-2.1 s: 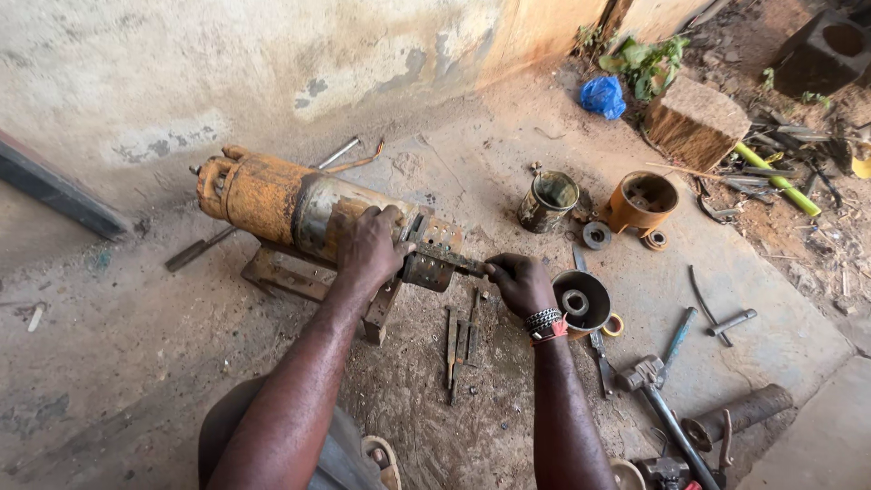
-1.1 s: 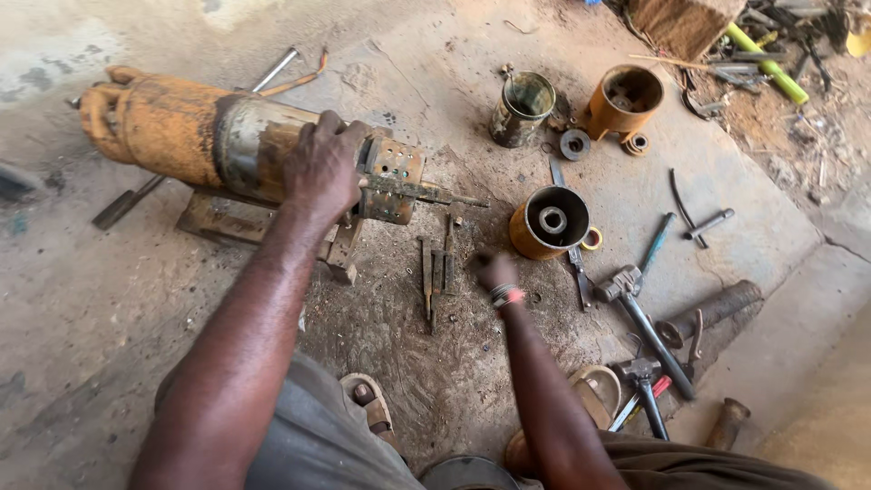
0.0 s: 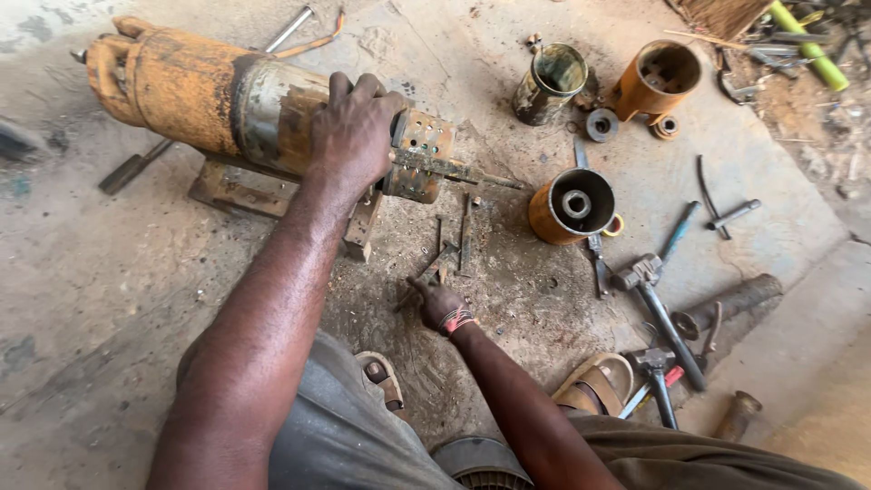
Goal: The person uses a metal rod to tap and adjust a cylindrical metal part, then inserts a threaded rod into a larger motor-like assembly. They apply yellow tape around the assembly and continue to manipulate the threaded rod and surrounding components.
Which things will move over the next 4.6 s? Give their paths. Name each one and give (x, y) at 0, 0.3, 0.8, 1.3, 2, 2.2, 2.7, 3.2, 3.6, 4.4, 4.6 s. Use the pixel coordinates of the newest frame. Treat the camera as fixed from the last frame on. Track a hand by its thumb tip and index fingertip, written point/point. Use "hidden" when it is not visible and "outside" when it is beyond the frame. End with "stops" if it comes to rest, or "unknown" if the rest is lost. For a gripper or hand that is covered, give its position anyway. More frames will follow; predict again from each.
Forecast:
flat metal strap with threaded rod end: (429, 274) (443, 265) (562, 136) (453, 103) (467, 108) (474, 103) (480, 102) (480, 110) (483, 109) (472, 109) (470, 112)
rusty flat metal strap with threaded end: (440, 248) (440, 248) (440, 248) (440, 248) (440, 248) (440, 248) (433, 241) (439, 234) (455, 253) (464, 245) (486, 232)
left hand: (367, 149)/(392, 107) (366, 135)/(397, 102) (387, 165)/(414, 69) (390, 162)/(418, 91) (383, 148)/(403, 120) (387, 149)/(418, 93) (374, 138)/(409, 89) (389, 135)/(406, 107) (388, 140)/(412, 101) (380, 138)/(396, 111) (382, 139)/(397, 111)
right hand: (425, 299)/(411, 273) (416, 288)/(416, 278) (601, 164)/(585, 158) (506, 119)/(490, 126) (492, 131)/(478, 131) (518, 138)/(496, 137) (439, 258)/(445, 245) (437, 252)/(434, 255) (449, 248)/(448, 255) (471, 244)/(464, 219) (466, 225)/(463, 223)

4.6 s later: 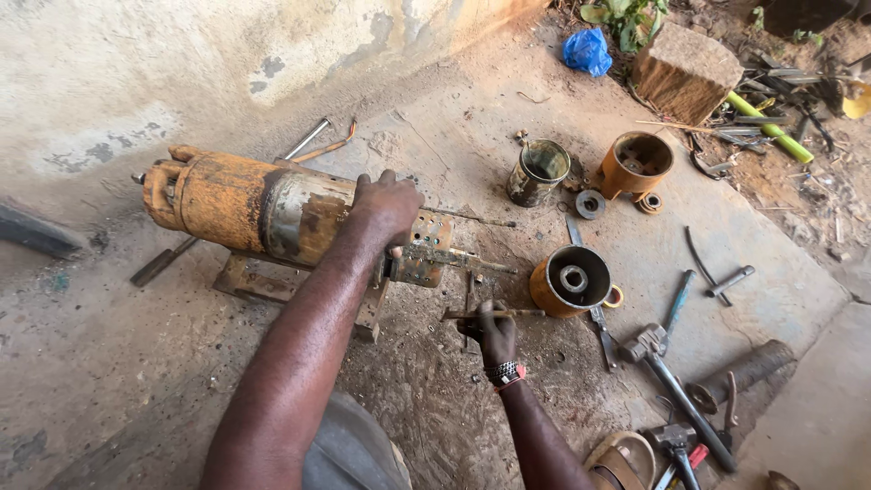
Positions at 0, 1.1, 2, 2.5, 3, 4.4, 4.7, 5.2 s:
rusty flat metal strap with threaded end: (493, 314) (467, 246) (480, 258) (478, 259) stops
left hand: (393, 237)/(406, 212) (388, 241)/(416, 182) (394, 254)/(407, 183) (395, 257)/(409, 184) (394, 255)/(409, 187) (397, 250)/(418, 193) (402, 253)/(412, 192) (405, 248)/(420, 190)
right hand: (475, 307)/(471, 305) (469, 253)/(428, 241) (464, 265)/(428, 243) (458, 264)/(425, 246) (454, 265)/(424, 250) (447, 274)/(427, 267) (447, 274)/(426, 264) (444, 268)/(423, 259)

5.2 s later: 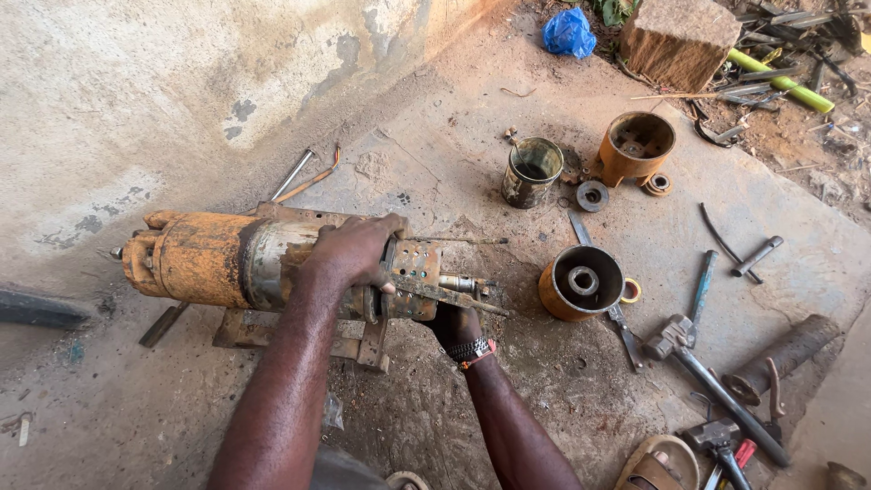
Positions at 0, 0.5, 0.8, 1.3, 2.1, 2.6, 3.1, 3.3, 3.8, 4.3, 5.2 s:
flat metal strap with threaded rod end: (449, 297) (449, 291) (446, 289) (456, 291) (450, 291) (467, 304) (447, 279) (439, 286) (412, 291) hidden hidden
flat metal strap with threaded rod end: (456, 241) (455, 236) (454, 237) (456, 241) (454, 244) (458, 247) (447, 233) (437, 239) (431, 245) (459, 249) (445, 250)
rusty flat metal strap with threaded end: (472, 284) (462, 278) (455, 305) (452, 321) stops
roll of yellow tape: (630, 290) (630, 290) (630, 290) (630, 290) (630, 290) (653, 297) (652, 235) (558, 264) (437, 282) (397, 259) (395, 249)
left hand: (390, 294)/(399, 227) (391, 290)/(385, 264) (391, 297)/(380, 269) (390, 279)/(401, 229) (380, 302)/(368, 256) (378, 299)/(366, 267) (376, 256)/(391, 224) (379, 282)/(388, 224) (395, 290)/(392, 231) (372, 279)/(393, 226) (376, 244)/(379, 228)
right hand: (441, 299)/(420, 289) (433, 295)/(433, 291) (460, 306)/(447, 306) (523, 309)/(507, 282) (629, 331)/(635, 326) (642, 305)/(649, 300) (668, 250)/(632, 231) (549, 280)/(535, 259) (425, 307)/(449, 265) (388, 275)/(402, 232) (383, 265)/(399, 228)

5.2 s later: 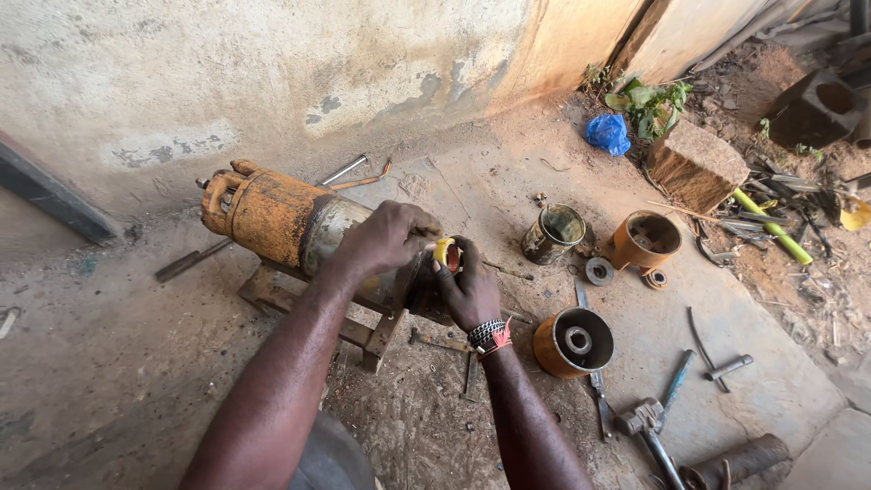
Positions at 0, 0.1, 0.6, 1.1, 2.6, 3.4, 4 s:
roll of yellow tape: (446, 255) (444, 255) (440, 257) (435, 258) (431, 277) (438, 269) (429, 264)
left hand: (433, 245)/(440, 234) (435, 247)/(438, 238) (414, 224)/(416, 212) (413, 215)/(415, 231) (397, 315)/(395, 313) (399, 311)/(402, 318) (384, 308)/(387, 267)
right hand: (436, 264)/(456, 239) (434, 263)/(456, 236) (429, 272)/(447, 235) (425, 280)/(434, 236) (422, 291)/(419, 267) (429, 276)/(437, 262) (428, 273)/(439, 263)

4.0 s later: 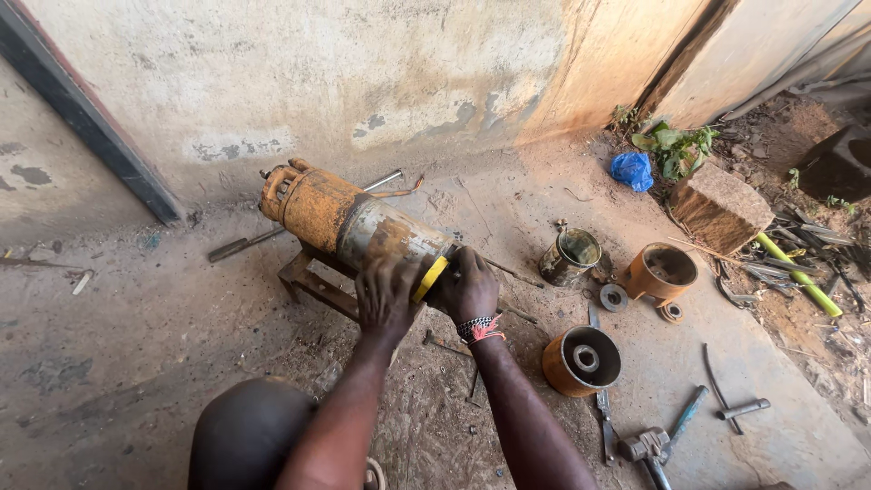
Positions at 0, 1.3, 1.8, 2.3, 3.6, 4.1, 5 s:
flat metal strap with threaded rod end: (514, 312) hidden hidden (463, 280) (474, 288) stops
roll of yellow tape: (448, 261) (452, 250) (452, 245) (436, 245) (458, 251) (454, 253) (464, 243)
left hand: (403, 301)/(411, 260) (410, 298)/(440, 278) (407, 300)/(447, 274) (403, 297)/(447, 267) (442, 274)/(457, 275) (437, 268)/(459, 272) (454, 258)/(473, 247)
right hand: (446, 269)/(457, 260) (450, 249)/(463, 234) (451, 247)/(463, 229) (487, 308)/(479, 286) (505, 303)/(482, 281) (506, 313)/(479, 290) (502, 311)/(478, 289)

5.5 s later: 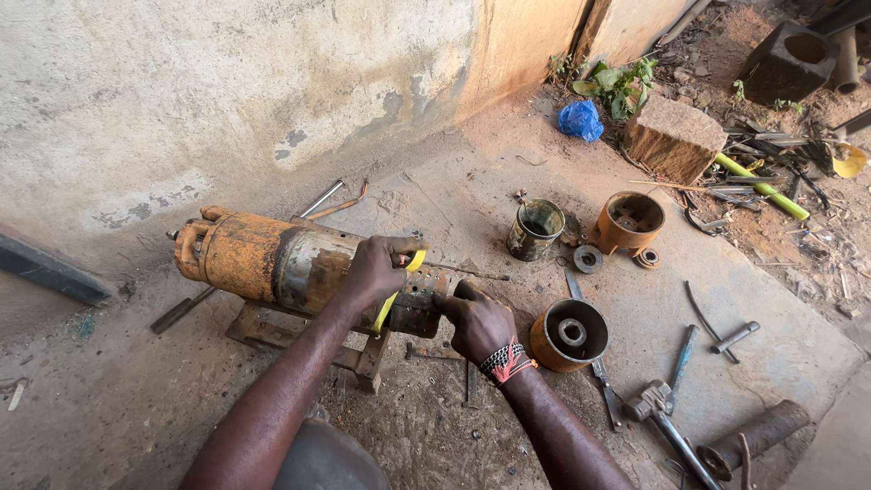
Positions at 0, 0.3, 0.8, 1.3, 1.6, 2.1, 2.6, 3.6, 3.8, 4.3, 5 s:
flat metal strap with threaded rod end: (422, 302) (419, 303) (418, 299) (423, 298) (423, 299) (422, 300) (425, 296) (456, 331) (445, 335) (442, 331) (426, 341)
flat metal strap with threaded rod end: (464, 271) (464, 271) (464, 271) (464, 271) (464, 271) (464, 271) (464, 271) (464, 271) (464, 271) (464, 271) (449, 299)
roll of yellow tape: (411, 259) (405, 246) (414, 225) (413, 247) (407, 250) (422, 242) (420, 240) (418, 255) (407, 261) (403, 265) (418, 265)
left hand: (401, 270)/(417, 242) (418, 249)/(415, 208) (421, 207)/(387, 178) (434, 247)/(425, 201) (419, 247)/(407, 236) (405, 247)/(422, 247) (428, 276)/(418, 245) (397, 326)/(409, 259) (393, 332)/(409, 259) (384, 325)/(413, 259) (374, 325)/(410, 269)
right hand: (460, 318)/(435, 305) (452, 314)/(434, 304) (461, 316)/(434, 303) (464, 321)/(438, 306) (462, 318)/(441, 306) (455, 313)/(438, 303) (455, 310)/(437, 305) (431, 282)/(429, 265) (416, 283)/(411, 267) (398, 297)/(401, 284) (461, 347)/(459, 340)

